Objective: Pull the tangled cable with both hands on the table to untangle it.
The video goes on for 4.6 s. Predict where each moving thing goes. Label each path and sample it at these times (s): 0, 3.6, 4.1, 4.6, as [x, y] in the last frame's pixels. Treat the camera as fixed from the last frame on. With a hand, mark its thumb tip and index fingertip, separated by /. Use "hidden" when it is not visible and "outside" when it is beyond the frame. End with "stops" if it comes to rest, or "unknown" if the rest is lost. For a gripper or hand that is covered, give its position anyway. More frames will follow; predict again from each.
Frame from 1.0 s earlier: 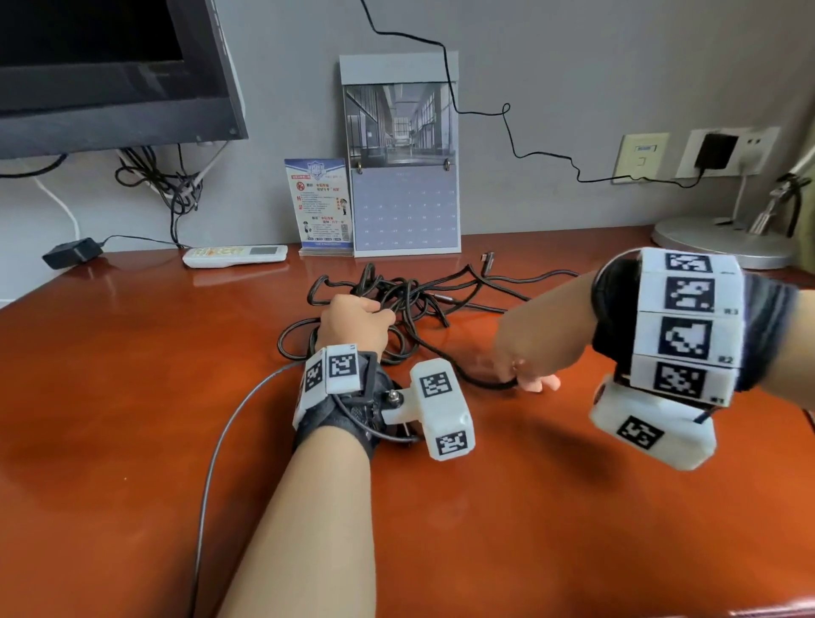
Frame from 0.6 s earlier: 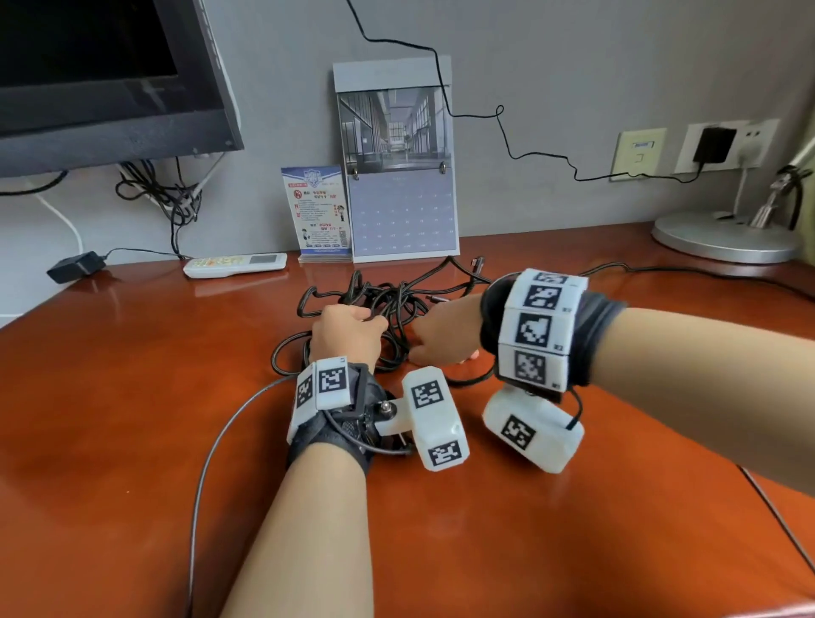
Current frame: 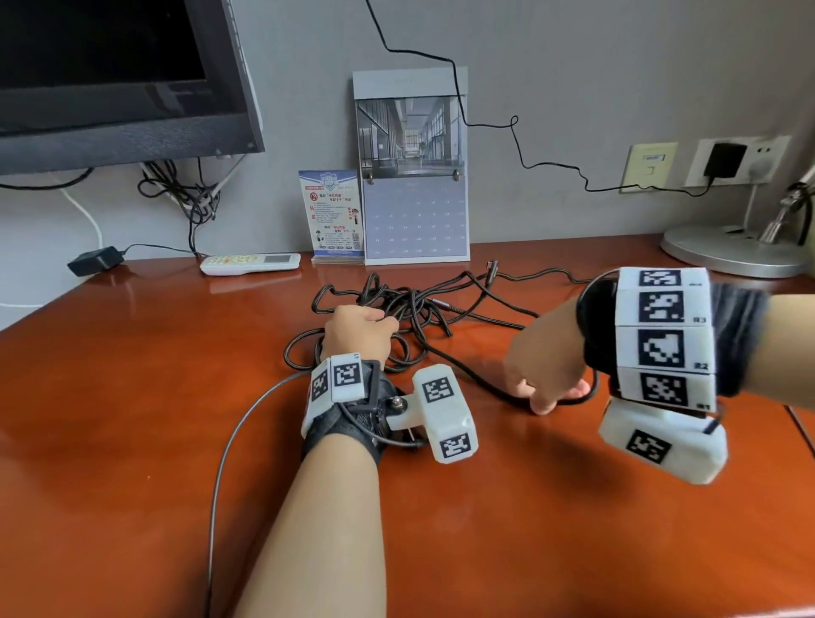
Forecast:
tangled black cable: [410, 313] [393, 308] stops
right hand: [526, 403]/[539, 393] [425, 366]/[439, 364] unknown

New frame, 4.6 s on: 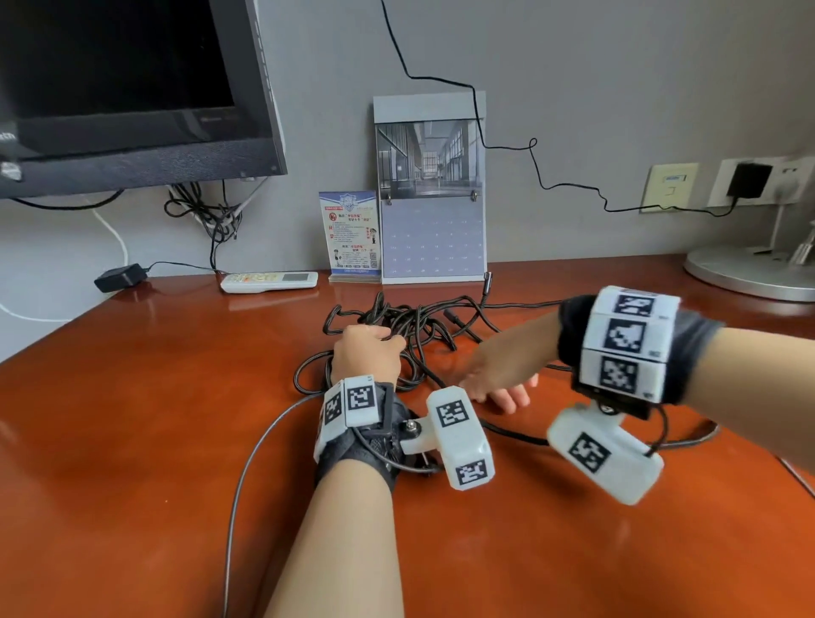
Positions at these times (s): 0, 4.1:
right hand: [457, 392]/[484, 408] [537, 388]/[543, 391]

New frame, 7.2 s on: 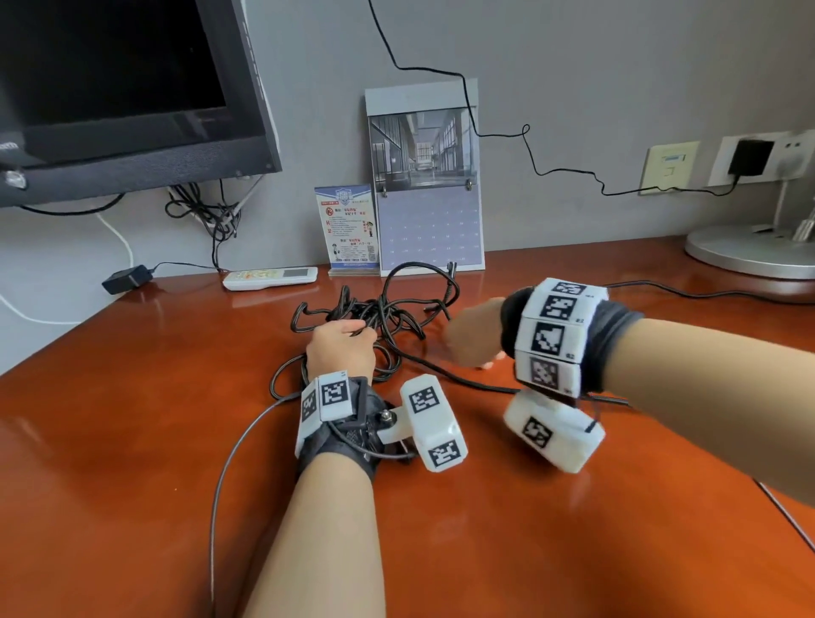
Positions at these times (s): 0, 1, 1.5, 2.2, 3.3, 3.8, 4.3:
tangled black cable: [382, 321] [381, 322] [379, 323] [382, 322] [388, 323] [394, 327] [400, 325]
left hand: [366, 324]/[361, 316] [363, 326]/[358, 317] [364, 325]/[358, 317] [370, 325]/[364, 317] [381, 323]/[378, 316] [385, 329]/[389, 321] [391, 325]/[394, 316]
right hand: [448, 351]/[474, 357] [419, 378]/[449, 374] [459, 390]/[470, 384] [412, 374]/[427, 377] [404, 365]/[436, 371] [442, 367]/[453, 353] [417, 290]/[416, 292]

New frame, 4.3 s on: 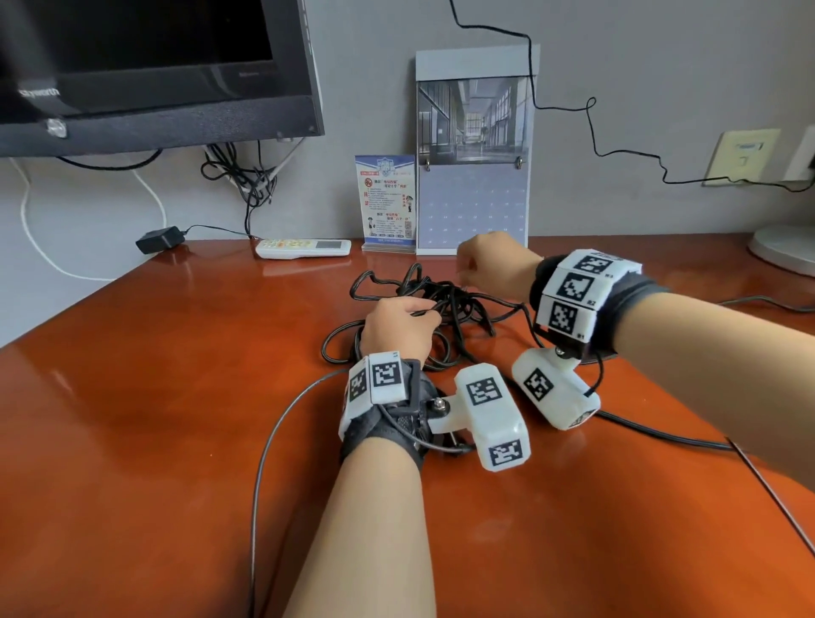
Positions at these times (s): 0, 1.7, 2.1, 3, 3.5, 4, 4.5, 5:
tangled black cable: [441, 305] [406, 301] [407, 302] [416, 299] [423, 298] [458, 298] [471, 300] [480, 293]
left hand: [432, 304]/[436, 295] [389, 299]/[389, 288] [390, 302]/[389, 290] [401, 304]/[398, 293] [417, 307]/[417, 293] [446, 306]/[457, 290] [462, 298]/[467, 307] [482, 307]/[487, 303]

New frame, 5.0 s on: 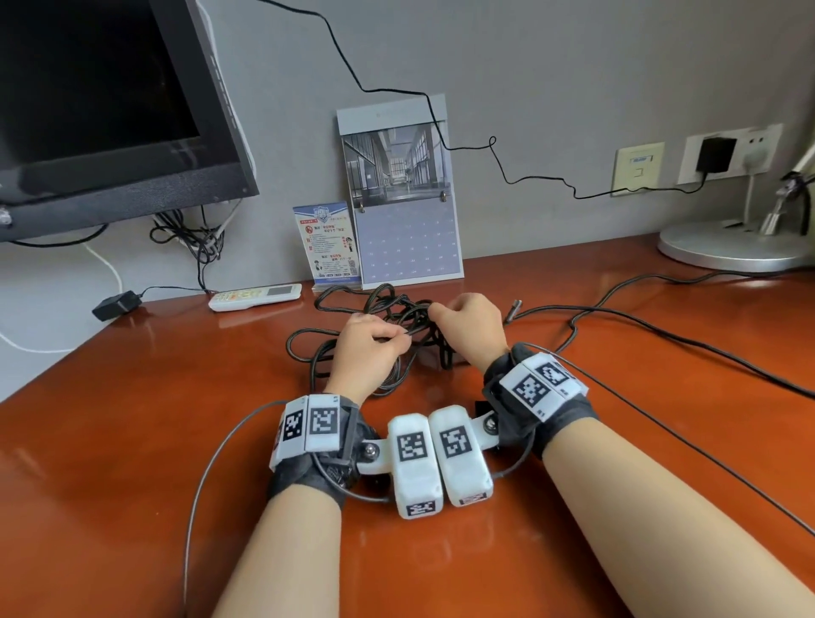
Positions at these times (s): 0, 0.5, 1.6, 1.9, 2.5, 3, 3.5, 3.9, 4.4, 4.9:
tangled black cable: [405, 325] [412, 324] [433, 333] [434, 339] [447, 335] [439, 333] [445, 338] [452, 340] [475, 338] [476, 332]
left hand: [409, 337]/[411, 333] [392, 330]/[398, 326] [429, 252]/[436, 291] [408, 261]/[445, 271] [419, 297]/[442, 297] [423, 267]/[440, 285] [235, 234]/[247, 225] [446, 277]/[480, 278] [488, 296]/[486, 313] [343, 196]/[358, 202]
right hand: [431, 304]/[446, 324] [455, 300]/[455, 291] [470, 310]/[460, 315] [464, 311]/[456, 316] [475, 315]/[473, 326] [486, 306]/[460, 310] [497, 310]/[482, 311] [500, 308]/[489, 315] [509, 303]/[508, 303] [534, 311]/[508, 310]

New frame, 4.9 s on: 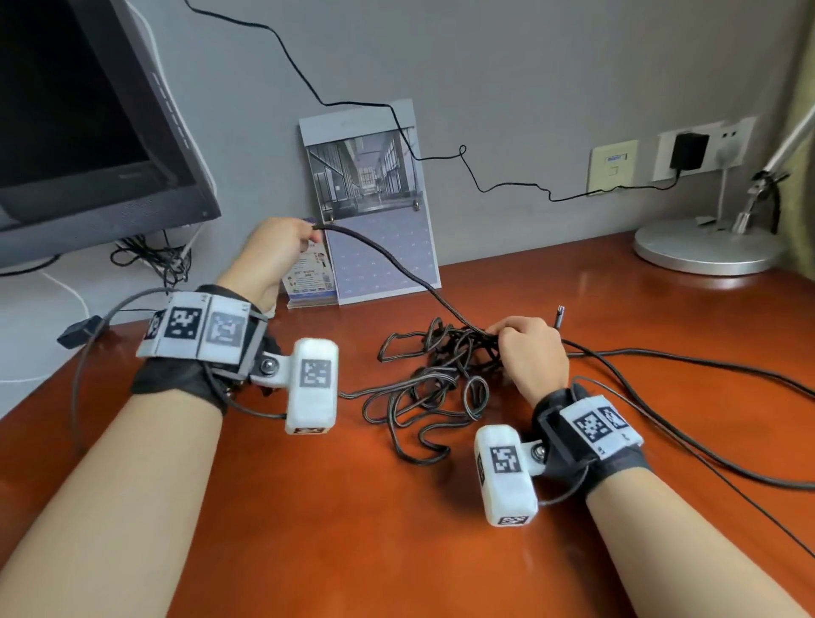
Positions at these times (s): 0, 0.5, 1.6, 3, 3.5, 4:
tangled black cable: [450, 363] [454, 365] [490, 361] [475, 361] [484, 361] [488, 355]
left hand: [306, 228]/[320, 237] [192, 295]/[188, 300] [479, 332]/[493, 320] [242, 314]/[249, 316] [502, 299]/[509, 299] [482, 298]/[495, 315]
right hand: [508, 336]/[482, 335] [517, 331]/[492, 331] [515, 324]/[518, 311] [534, 309]/[531, 304] [536, 312]/[532, 306] [553, 310]/[547, 302]

